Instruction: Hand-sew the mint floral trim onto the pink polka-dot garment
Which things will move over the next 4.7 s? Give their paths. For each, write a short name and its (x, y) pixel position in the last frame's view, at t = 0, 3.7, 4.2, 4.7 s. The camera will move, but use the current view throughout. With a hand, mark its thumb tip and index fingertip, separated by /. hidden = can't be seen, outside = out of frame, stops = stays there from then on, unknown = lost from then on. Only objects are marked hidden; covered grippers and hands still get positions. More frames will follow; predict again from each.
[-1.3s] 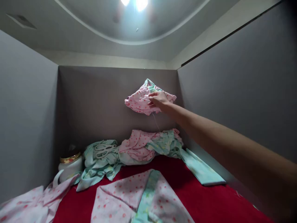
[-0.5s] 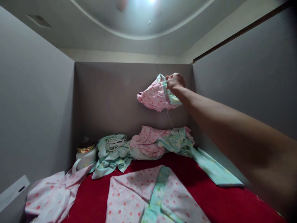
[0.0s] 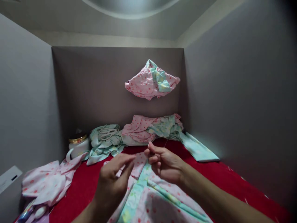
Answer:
sewing needle with white thread: (148, 146) (138, 175) (136, 161) (133, 172)
left hand: (133, 165)/(137, 163) (141, 166)/(139, 170) (136, 156)/(134, 161) (137, 157)/(136, 159)
right hand: (148, 143)/(145, 148) outside (154, 158)/(149, 159) (139, 194)/(132, 185)

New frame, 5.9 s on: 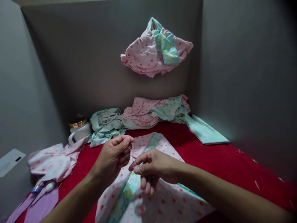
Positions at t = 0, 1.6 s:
sewing needle with white thread: (132, 154) (120, 144)
left hand: (134, 138)/(133, 141) (119, 142)/(119, 146)
right hand: (133, 171)/(131, 174) (190, 107)/(191, 105)

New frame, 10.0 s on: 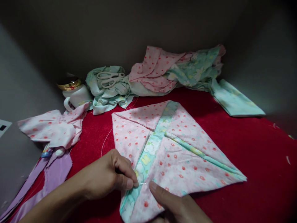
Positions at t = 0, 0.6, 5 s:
sewing needle with white thread: (141, 183) (147, 181) hidden
left hand: (135, 189)/(141, 193) (144, 180)/(145, 185) unknown

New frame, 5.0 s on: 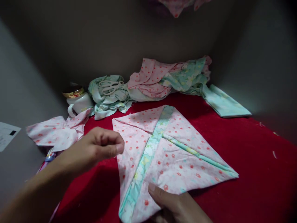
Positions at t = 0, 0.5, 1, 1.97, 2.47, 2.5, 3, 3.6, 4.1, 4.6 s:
sewing needle with white thread: hidden (72, 109) (72, 108) (94, 125) (138, 184) (138, 184) (141, 183) (144, 182) stops
right hand: (149, 182)/(142, 167) (150, 183)/(144, 169) (151, 183)/(143, 172) (164, 178)/(154, 165) (158, 182)/(155, 163) (158, 182)/(155, 164) (157, 184)/(156, 164) (161, 181)/(150, 161) (157, 180)/(148, 162) (154, 178)/(148, 165)

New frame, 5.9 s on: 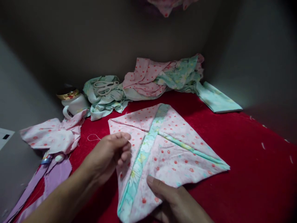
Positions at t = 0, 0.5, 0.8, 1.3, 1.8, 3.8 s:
sewing needle with white thread: (130, 142) (141, 162) (137, 162) (139, 157) (107, 125) (118, 135)
left hand: (133, 137)/(126, 143) (136, 165)/(144, 167) (136, 159)/(135, 167) (139, 160)/(144, 160) (109, 124)/(110, 126) (119, 135)/(117, 139)
right hand: (147, 174)/(141, 160) (150, 175)/(144, 159) (149, 176)/(146, 161) (149, 175)/(148, 162) (148, 176)/(153, 165) (150, 176)/(147, 162)

